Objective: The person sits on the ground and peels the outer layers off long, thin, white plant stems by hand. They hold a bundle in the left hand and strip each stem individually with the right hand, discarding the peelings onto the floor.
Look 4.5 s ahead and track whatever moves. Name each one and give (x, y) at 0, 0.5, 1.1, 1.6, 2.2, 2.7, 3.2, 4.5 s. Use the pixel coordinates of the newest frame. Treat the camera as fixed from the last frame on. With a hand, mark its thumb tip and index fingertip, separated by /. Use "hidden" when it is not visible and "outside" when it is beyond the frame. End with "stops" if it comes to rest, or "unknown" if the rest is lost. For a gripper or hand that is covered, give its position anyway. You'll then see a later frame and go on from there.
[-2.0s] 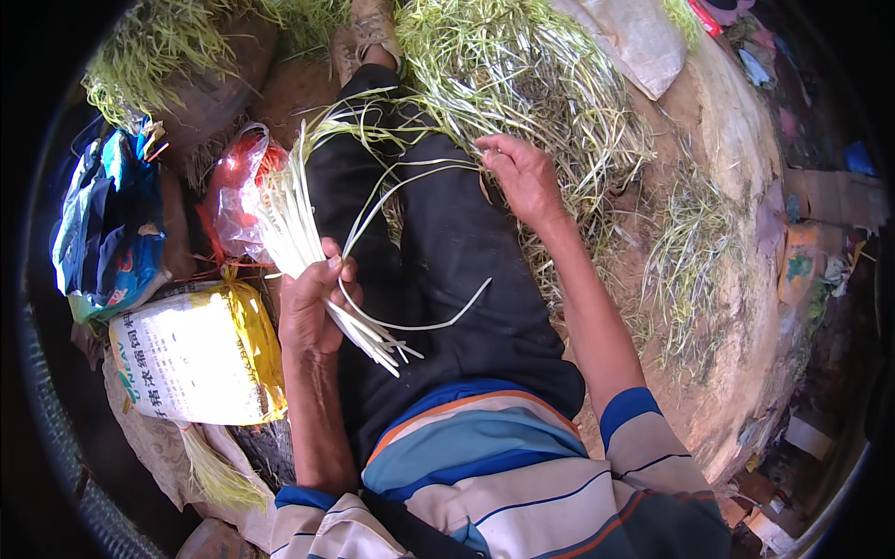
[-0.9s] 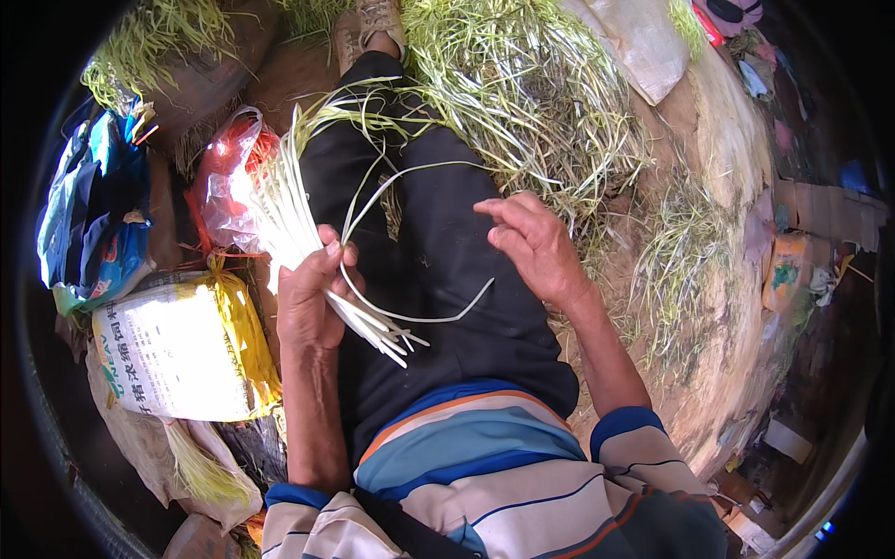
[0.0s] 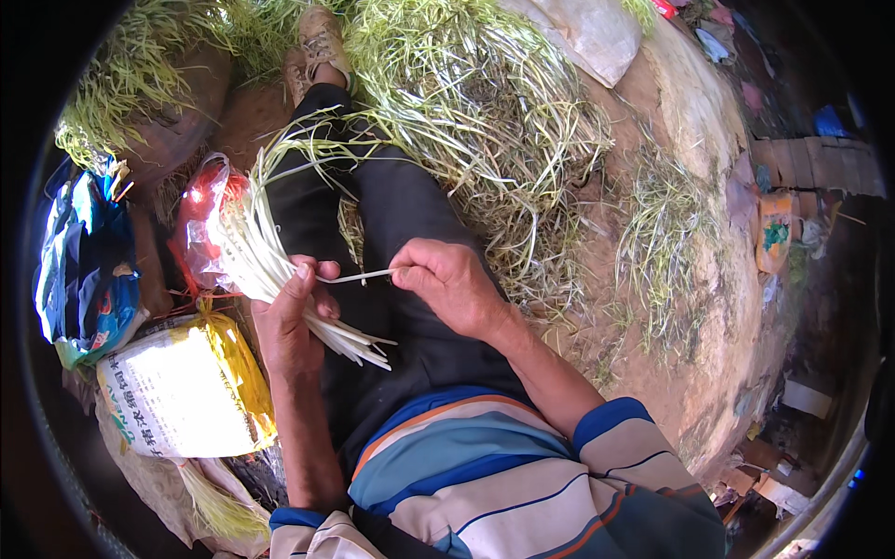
bundle of white plant stems: (270, 273) (226, 281) (257, 271) (255, 270) (257, 267) (262, 268) (261, 268) (341, 252)
single long white stem: hidden hidden hidden hidden (575, 164) (568, 180) (579, 164) (398, 222)
single long white stem: hidden hidden hidden hidden (583, 167) (578, 180) (590, 164) (411, 214)
left hand: (297, 268)/(301, 259) (222, 271)/(237, 254) (258, 264)/(275, 250) (262, 264)/(277, 252) (262, 263)/(277, 252) (261, 262)/(277, 251) (268, 263)/(284, 245) (393, 254)/(393, 243)
right hand: (409, 268)/(409, 272) (509, 235)/(513, 236) (608, 245)/(604, 244) (560, 265)/(565, 262) (547, 220)/(552, 214) (541, 250)/(537, 249) (559, 221)/(556, 216) (442, 306)/(440, 288)

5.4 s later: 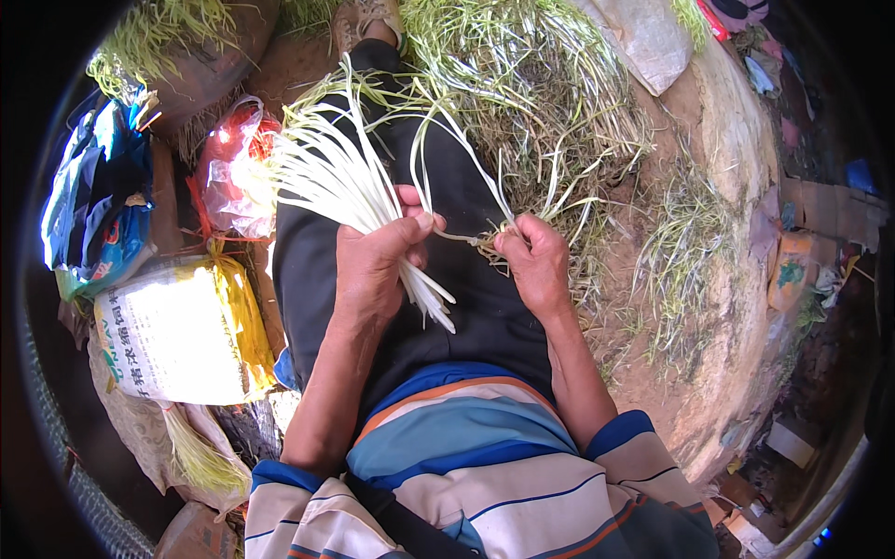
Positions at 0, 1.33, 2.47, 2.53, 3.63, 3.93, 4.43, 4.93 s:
bundle of white plant stems: (369, 210) (327, 211) (320, 219) (319, 219) (288, 223) (299, 219) (335, 211) (327, 215)
single long white stem: (417, 175) (366, 174) (355, 180) (354, 180) (309, 181) (317, 184) (355, 178) (332, 169)
single long white stem: (464, 147) (409, 159) (421, 165) (420, 165) (417, 158) (418, 150) (399, 159) (418, 146)
left hand: (422, 220)/(412, 195) (375, 202)/(364, 186) (354, 205)/(349, 189) (355, 205)/(348, 189) (299, 195)/(308, 176) (308, 190)/(327, 181) (378, 209)/(378, 196) (354, 196)/(361, 193)
right hand: (505, 240)/(513, 250) (482, 223)/(488, 223) (457, 246)/(465, 234) (458, 245)/(467, 236) (465, 246)/(461, 227) (469, 239)/(473, 244) (429, 236)/(441, 242) (459, 225)/(449, 228)

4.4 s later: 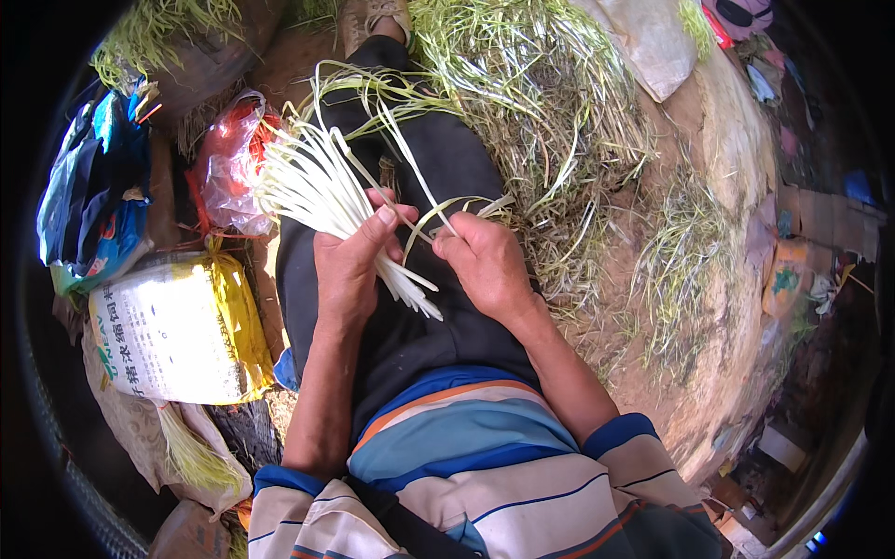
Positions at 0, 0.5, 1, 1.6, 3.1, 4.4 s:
bundle of white plant stems: (344, 212) (336, 216) (343, 207) (350, 208) (365, 207) (312, 212)
single long white stem: (366, 179) (343, 168) hidden hidden hidden hidden
single long white stem: (411, 161) (431, 148) (374, 178) (371, 192) (397, 200) (368, 200)
thin strip of stem peel: hidden hidden hidden hidden (409, 198) (545, 245)
left hand: (389, 212)/(388, 198) (365, 197)/(371, 194) (386, 198)/(388, 190) (391, 201)/(399, 197) (417, 218)/(416, 212) (347, 198)/(352, 191)
right hand: (439, 240)/(450, 246) (470, 230)/(459, 232) (461, 263)/(463, 255) (443, 244)/(436, 244) (432, 209)/(422, 210) (573, 271)/(574, 262)

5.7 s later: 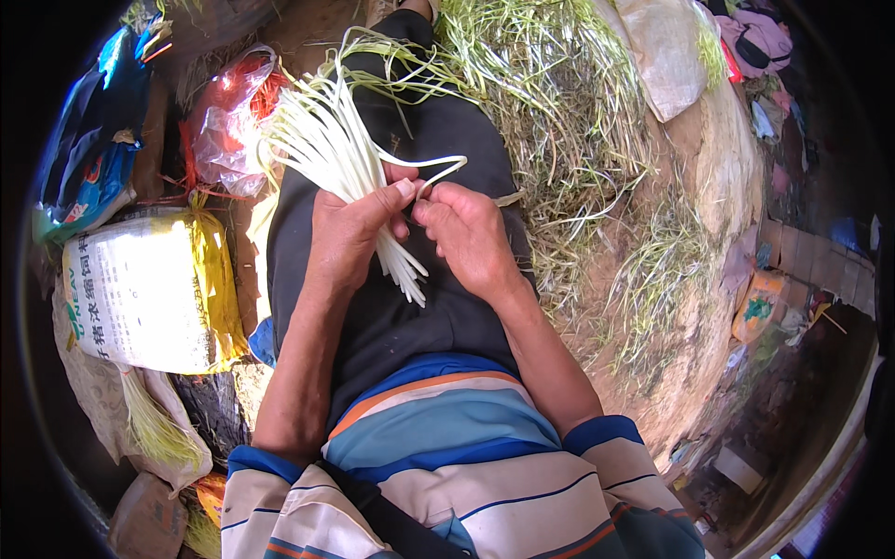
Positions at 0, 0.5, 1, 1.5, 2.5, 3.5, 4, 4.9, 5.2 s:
single long white stem: (436, 162) (442, 174) (430, 158) (429, 152) (435, 152) (421, 147) (415, 139) stops
thin strip of stem peel: (506, 200) (506, 200) (506, 200) (506, 200) (506, 200) (538, 233) (526, 219) (497, 185) (497, 185)
left hand: (408, 186)/(410, 175) (416, 196)/(417, 179) (408, 186)/(407, 167) (407, 185)/(405, 163) (406, 189)/(406, 169) (401, 184)/(394, 162) (390, 177)/(386, 157) (390, 175)/(387, 157) (392, 172)/(393, 153)
right hand: (423, 206)/(416, 216) (419, 216)/(415, 230) (452, 232)/(455, 243) (468, 221)/(464, 235) (467, 216)/(461, 225) (567, 232)/(562, 244) (573, 261)/(573, 249) (460, 238)/(447, 240) (462, 231)/(453, 238)

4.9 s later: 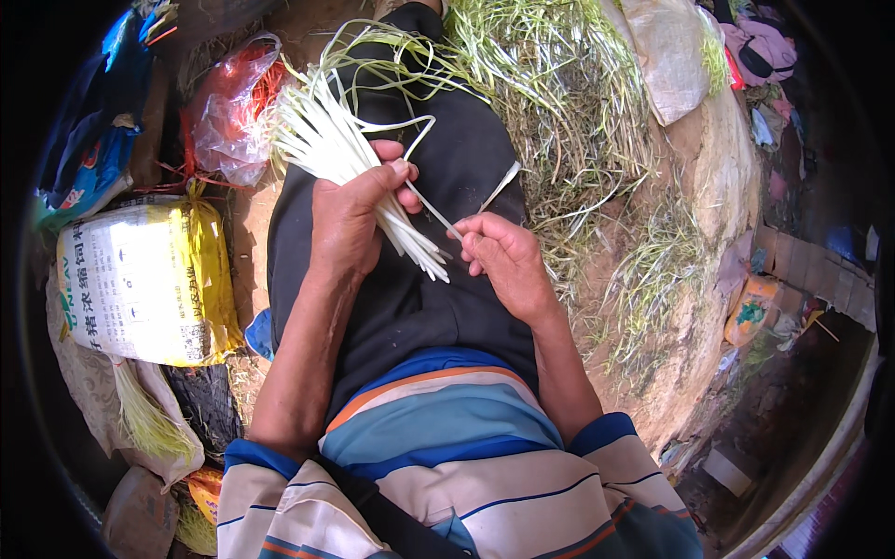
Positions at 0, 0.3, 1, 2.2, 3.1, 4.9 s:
single long white stem: (424, 130) (423, 129) (416, 133) (418, 137) (420, 138) (401, 139)
right hand: (467, 233)/(453, 235) (469, 226)/(459, 233) (445, 217)/(437, 224) (440, 230)/(433, 242) (438, 232)/(433, 243) (731, 277)/(705, 185)

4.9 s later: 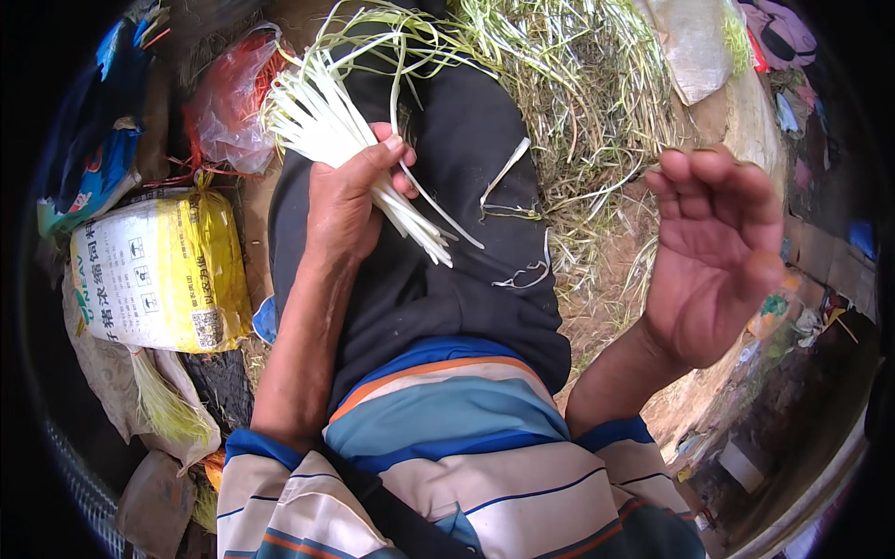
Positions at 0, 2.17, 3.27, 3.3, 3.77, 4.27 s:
bundle of white plant stems: (343, 147) (346, 140) (328, 158) (329, 158) (274, 186) hidden
single long white stem: (396, 119) (413, 110) (374, 116) (373, 117) hidden hidden
thin strip of stem peel: (506, 168) (506, 168) (506, 168) (506, 168) (462, 192) (549, 155)
left hand: (395, 141)/(395, 131) (410, 153)/(406, 140) (381, 158)/(386, 144) (381, 160)/(384, 146) (291, 168)/(309, 151) unknown

